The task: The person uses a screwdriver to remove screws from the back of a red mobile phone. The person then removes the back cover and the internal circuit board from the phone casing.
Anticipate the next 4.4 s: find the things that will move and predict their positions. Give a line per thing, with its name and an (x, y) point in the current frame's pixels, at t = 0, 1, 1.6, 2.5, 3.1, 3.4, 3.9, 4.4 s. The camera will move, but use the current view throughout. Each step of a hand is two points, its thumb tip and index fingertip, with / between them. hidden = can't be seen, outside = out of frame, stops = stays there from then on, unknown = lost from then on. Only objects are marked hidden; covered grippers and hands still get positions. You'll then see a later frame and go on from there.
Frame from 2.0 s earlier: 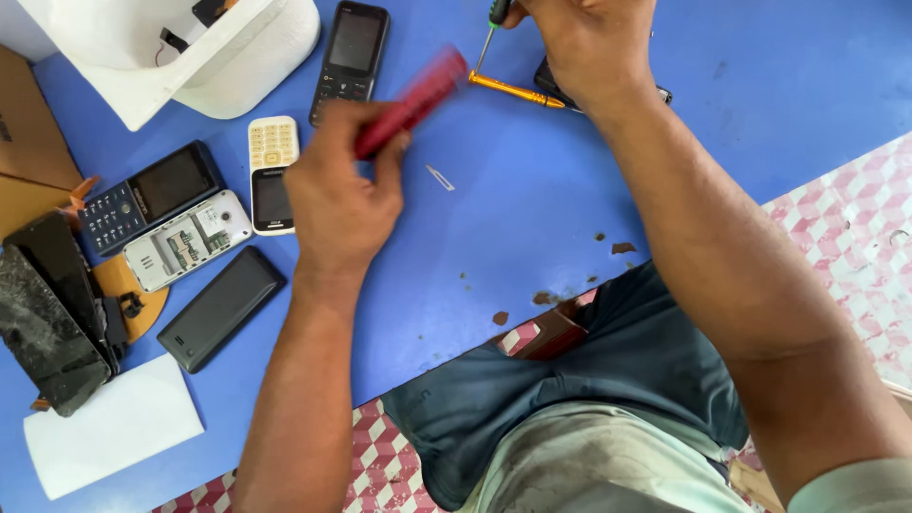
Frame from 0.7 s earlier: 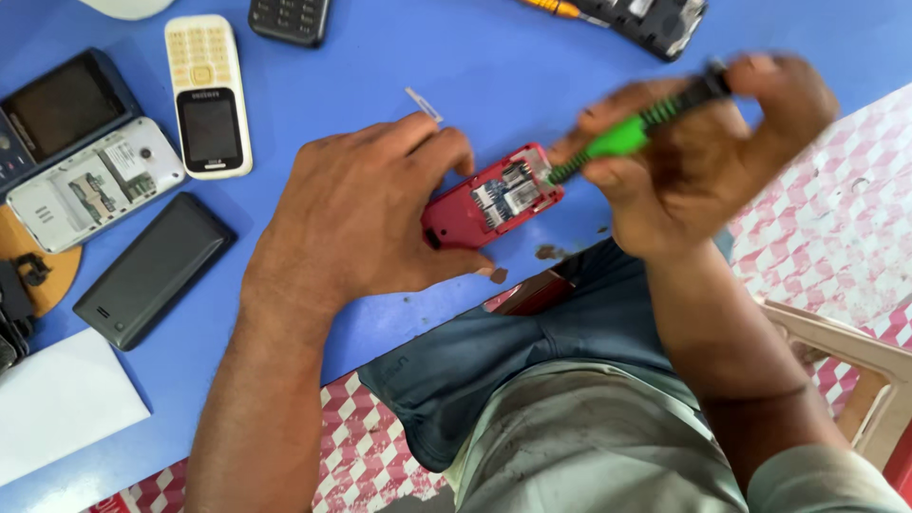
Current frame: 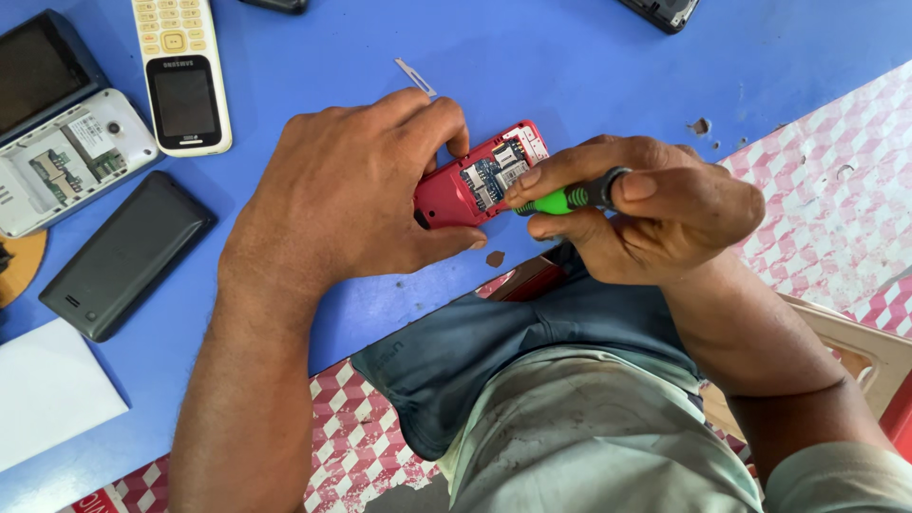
green and black screwdriver: (561, 201) (531, 227) (566, 214) (526, 205) (527, 224) (540, 219) (579, 189) (541, 112)
right hand: (544, 206)/(594, 166) (527, 238)/(581, 224) (516, 233)/(554, 203) (509, 229)/(558, 195) (510, 237)/(539, 229) (522, 237)/(553, 222) (551, 206)/(635, 152) (525, 129)/(601, 59)

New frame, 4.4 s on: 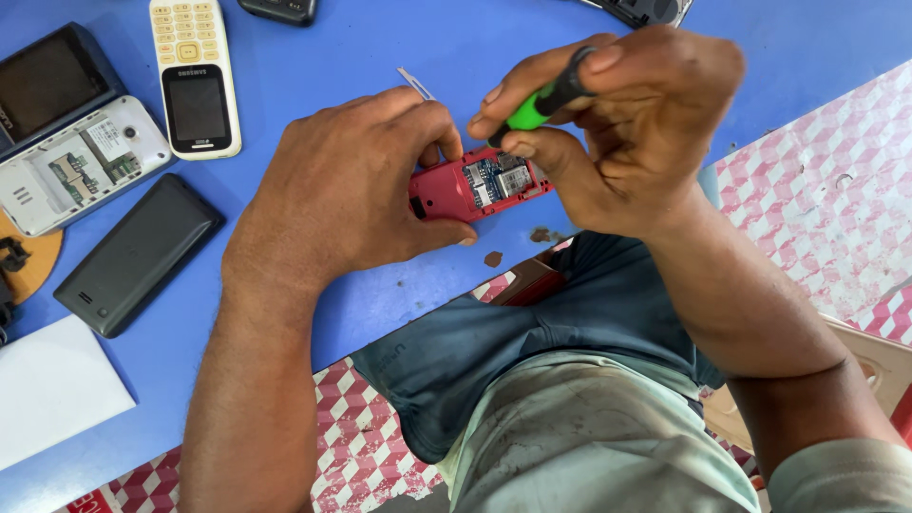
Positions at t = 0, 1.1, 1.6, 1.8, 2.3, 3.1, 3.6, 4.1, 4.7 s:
green and black screwdriver: (534, 110) (545, 141) (508, 121) (507, 123) (473, 136) (506, 129) (486, 144) (501, 109) (552, 77)
left hand: (461, 241)/(441, 160) (464, 243)/(443, 158) (465, 242)/(442, 142) (458, 243)/(433, 151) (459, 250)/(424, 149) (421, 245)/(418, 164) (426, 232)/(418, 163) (425, 234)/(417, 171) (469, 185)/(455, 137)
right hand: (519, 126)/(592, 57) (526, 159)/(581, 113) (491, 148)/(525, 97) (481, 153)/(528, 92) (473, 141)/(498, 97) (485, 173)/(526, 100) (475, 173)/(505, 112) (484, 133)/(532, 66) (522, 100)/(641, 11)

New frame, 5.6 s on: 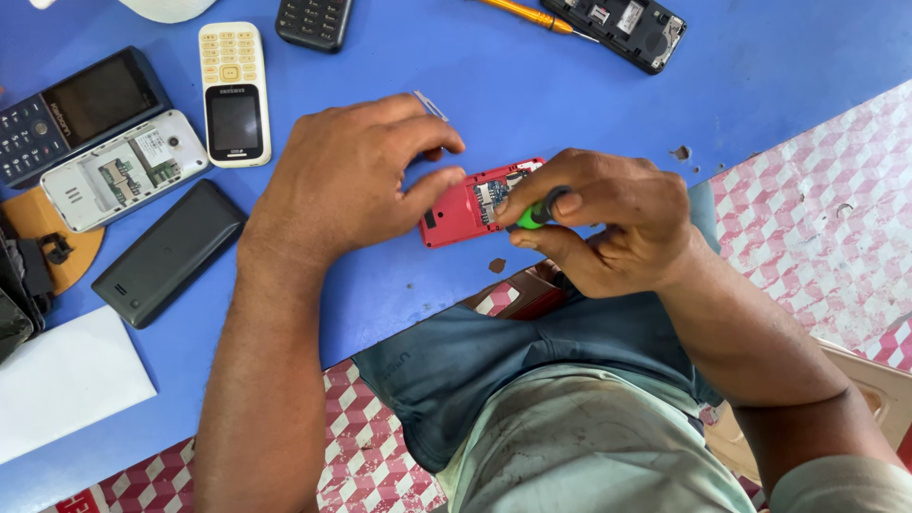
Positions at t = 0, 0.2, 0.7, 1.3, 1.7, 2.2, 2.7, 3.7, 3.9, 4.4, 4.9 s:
red mobile phone: (483, 202) (479, 201) (476, 200) (472, 200) (477, 202) (481, 211) (479, 209) (476, 213) (477, 218) (468, 219) (463, 220)
green and black screwdriver: (536, 214) (537, 212) (521, 216) (507, 227) (558, 177) (517, 193) (496, 243) (472, 296) (462, 308) (470, 267) (461, 292)
left hand: (459, 178)/(448, 149) (464, 218)/(454, 171) (458, 218)/(455, 176) (454, 215)/(457, 178) (462, 222)/(461, 169) (435, 278)/(453, 187) (430, 272)/(480, 176) (429, 265)/(479, 190) (425, 261)/(479, 188) (433, 261)/(477, 187) (433, 262)/(475, 188)
right hand: (517, 232)/(552, 195) (521, 230)/(553, 204) (521, 232)/(534, 205) (519, 241)/(524, 234) (537, 204)/(595, 140) (497, 214)/(555, 141) (479, 269)/(513, 221) (483, 298)/(487, 320) (448, 304)/(455, 290) (461, 282)/(464, 267) (452, 335)/(487, 311)

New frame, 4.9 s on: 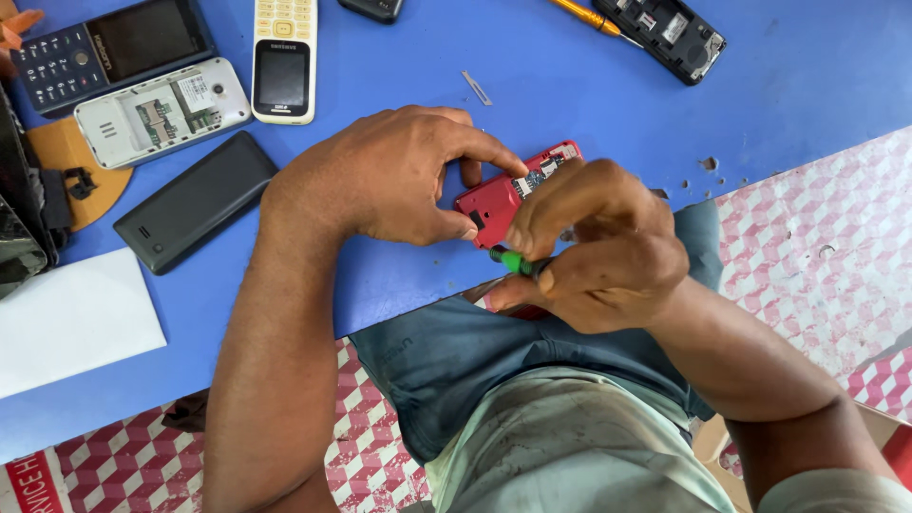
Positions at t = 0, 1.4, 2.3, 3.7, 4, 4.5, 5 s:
green and black screwdriver: (514, 262) (520, 269) (567, 213) (533, 255) (517, 255) (525, 228) (504, 283)
right hand: (499, 305)/(542, 282) (513, 279)/(539, 279) (547, 240)/(603, 183) (522, 267)/(545, 258) (529, 267)/(536, 270) (528, 231)/(551, 216) (502, 317)/(519, 310)

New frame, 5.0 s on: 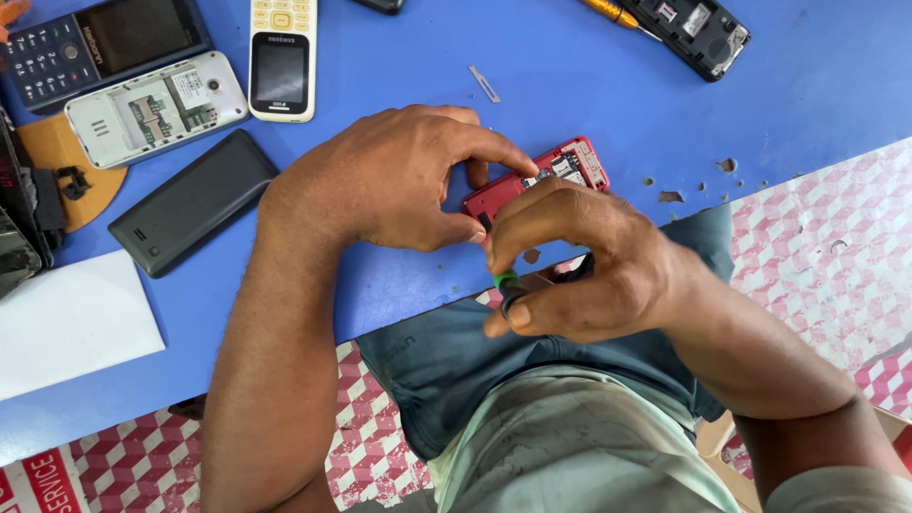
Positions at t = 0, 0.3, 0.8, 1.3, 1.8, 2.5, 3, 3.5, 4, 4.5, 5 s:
red mobile phone: (534, 190) (528, 192) (526, 189) (579, 65) (567, 75) (566, 157) (581, 194) (574, 198) (564, 197) (562, 193) (564, 187)
green and black screwdriver: (507, 285) (498, 277) (502, 256) (621, 239) (729, 224) (615, 403) (682, 170) (574, 176) (546, 203) (555, 205) (541, 207)
left hand: (468, 244)/(525, 172) (463, 242)/(521, 172) (465, 243)/(520, 167) (467, 215)/(516, 149) (559, 144)/(555, 62) (557, 188)/(580, 35) (511, 247)/(569, 129) (489, 233)/(577, 108) (491, 215)/(524, 168) (485, 221)/(525, 167) (494, 213)/(518, 162)
right hand: (505, 320)/(523, 314) (515, 283)/(518, 301) (499, 270)/(514, 270) (494, 240)/(512, 216) outside/(803, 141) (599, 409)/(589, 392) (676, 180)/(803, 134) (567, 198)/(627, 152) (529, 233)/(589, 201) (530, 217)/(594, 169) (530, 238)/(574, 217)

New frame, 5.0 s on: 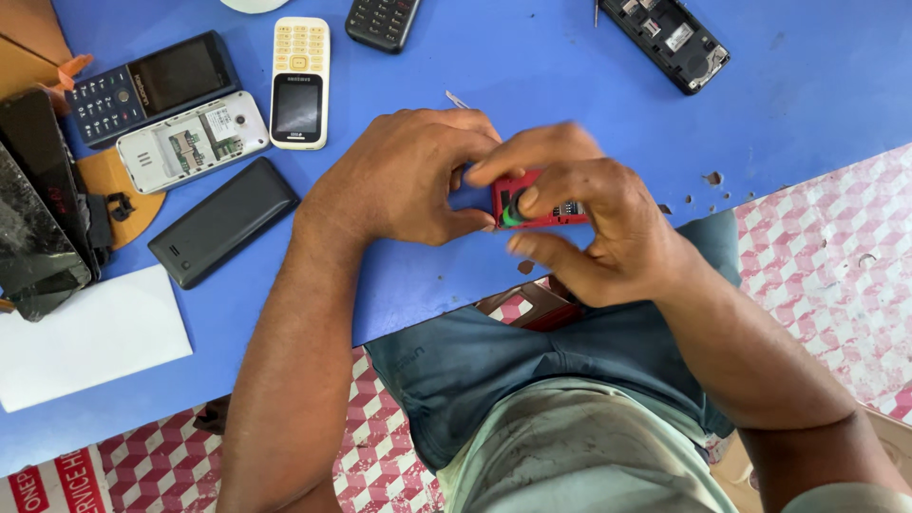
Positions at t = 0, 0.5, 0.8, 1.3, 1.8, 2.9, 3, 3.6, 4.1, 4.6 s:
red mobile phone: (549, 200) (552, 195) (549, 203) (544, 201) (544, 196) (552, 194) (553, 198) (561, 185) (561, 195) (562, 198)
green and black screwdriver: (513, 212) (498, 229) (510, 217) (516, 213) (500, 221) (519, 212) (522, 193) (538, 176) (522, 204) (528, 193)
left hand: (486, 225)/(505, 179) (488, 220)/(493, 180) (481, 225)/(491, 179) (477, 232)/(500, 179) (477, 231)/(497, 179) (481, 228)/(506, 177) (484, 229)/(501, 179) (493, 212)/(515, 158) (490, 223)/(506, 171) (486, 223)/(504, 174)
right hand: (508, 242)/(539, 219) (503, 250)/(527, 223) (504, 242)/(525, 207) (496, 243)/(530, 206) (502, 259)/(520, 218) (513, 245)/(544, 201) (508, 220)/(543, 169) (510, 200)/(561, 156) (505, 224)/(537, 198) (524, 207)/(557, 168)

